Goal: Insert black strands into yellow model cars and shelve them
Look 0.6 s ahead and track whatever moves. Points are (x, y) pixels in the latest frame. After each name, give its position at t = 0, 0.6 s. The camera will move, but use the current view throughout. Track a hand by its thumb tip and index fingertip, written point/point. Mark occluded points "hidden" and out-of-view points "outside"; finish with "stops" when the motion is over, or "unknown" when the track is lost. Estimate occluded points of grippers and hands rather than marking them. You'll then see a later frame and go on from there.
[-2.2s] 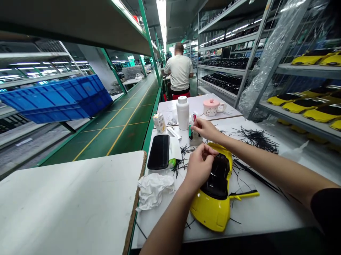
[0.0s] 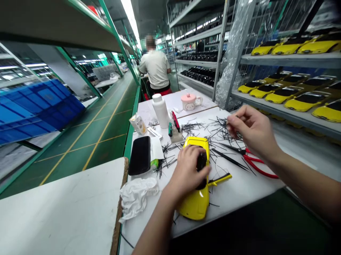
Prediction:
yellow model car: (195, 178) (190, 170)
left hand: (210, 167)/(209, 154) (227, 198)/(213, 156)
right hand: (226, 117)/(234, 123) (173, 131)/(173, 126)

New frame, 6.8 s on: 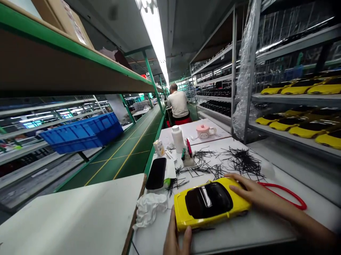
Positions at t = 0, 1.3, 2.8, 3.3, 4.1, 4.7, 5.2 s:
yellow model car: (211, 202) (215, 199) (214, 194) (211, 195) (208, 196) (212, 197) (212, 194)
black tweezers: hidden hidden (241, 179) (240, 192) (219, 183) (218, 177) (246, 167)
left hand: (186, 223)/(175, 207) (215, 180)/(206, 181) (200, 215)/(207, 181) (199, 208)/(206, 179) (201, 211)/(206, 181) (203, 204)/(208, 193) (200, 211)/(201, 201)
right hand: (230, 185)/(224, 177) (239, 209)/(227, 192) (247, 185)/(243, 183) (222, 203)/(220, 201) (210, 198)/(211, 199) (213, 190)/(216, 191) (231, 173)/(232, 175)

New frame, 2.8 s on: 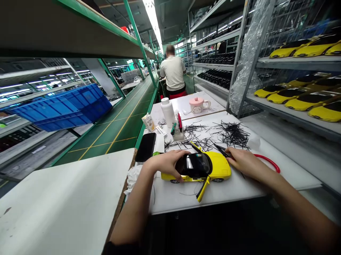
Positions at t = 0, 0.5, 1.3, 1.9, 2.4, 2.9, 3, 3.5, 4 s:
yellow model car: (197, 166) (196, 168) (195, 169) (198, 170) (197, 168) (193, 165) (193, 164) (190, 163) (193, 164)
black tweezers: (225, 152) (220, 165) (202, 157) (202, 152) (231, 143) (240, 178) (238, 172) (216, 162) (239, 171)
left hand: (182, 184)/(192, 155) (181, 178)/(190, 154) (183, 181)/(190, 155) (185, 176)/(191, 166) (182, 181)/(184, 173) (177, 172)/(179, 164) (180, 173)/(183, 167) (182, 176)/(181, 171) (181, 176)/(180, 171)
right hand: (229, 157)/(226, 156) (202, 175)/(201, 173) (192, 171)/(193, 171) (195, 164)/(198, 165) (215, 149)/(216, 150) (219, 165)/(213, 167) (222, 162)/(215, 163) (205, 156)/(204, 165) (229, 172)/(222, 165)

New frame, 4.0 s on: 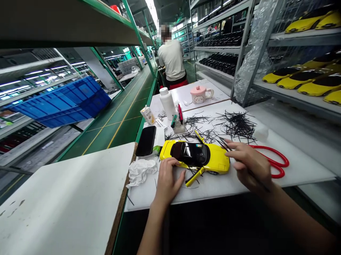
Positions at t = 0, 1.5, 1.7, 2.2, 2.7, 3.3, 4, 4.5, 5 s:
black tweezers: (245, 166) (250, 167) (249, 168) (252, 168) (212, 163) (206, 157) (259, 129) (243, 144) (232, 155)
left hand: (182, 170)/(180, 165) (192, 166)/(196, 165) (201, 174)/(206, 174) (177, 171)/(178, 172) (172, 178)/(174, 172) (172, 178)/(177, 175) (180, 156)/(184, 155) (188, 156)/(187, 152) (193, 150)/(191, 148)
right hand: (234, 168)/(225, 160) (235, 159)/(229, 149) (235, 160)/(229, 151) (230, 162)/(226, 152) (199, 164)/(202, 165) (192, 162)/(198, 166) (234, 132)/(237, 137) (223, 137)/(225, 140) (219, 131)/(218, 134)

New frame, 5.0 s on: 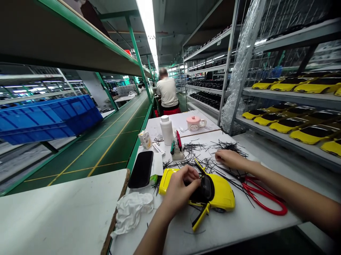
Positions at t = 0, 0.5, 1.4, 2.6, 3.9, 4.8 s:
left hand: (202, 182)/(199, 179) (206, 181)/(201, 181) (209, 183)/(203, 183) (207, 180)/(196, 177) (193, 198)/(187, 201) (190, 199)/(188, 201)
right hand: (219, 160)/(219, 163) (210, 175)/(213, 179) (208, 181)/(209, 183) (208, 180)/(206, 185) (205, 193)/(205, 198) (199, 198)/(195, 193)

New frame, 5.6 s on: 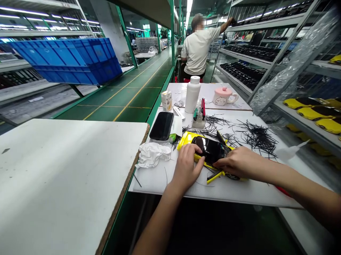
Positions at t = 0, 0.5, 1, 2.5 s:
yellow model car: (210, 152) (212, 155) (217, 152) (217, 152)
red-handled scissors: (280, 186) (280, 186) (280, 186) (248, 181)
left hand: (202, 157)/(202, 155) (207, 160)/(210, 160) (214, 162)/(206, 162) (210, 157)/(203, 163)
right hand: (220, 165)/(215, 168) (220, 164)/(213, 171) (221, 161)/(216, 165) (248, 185)/(248, 171)

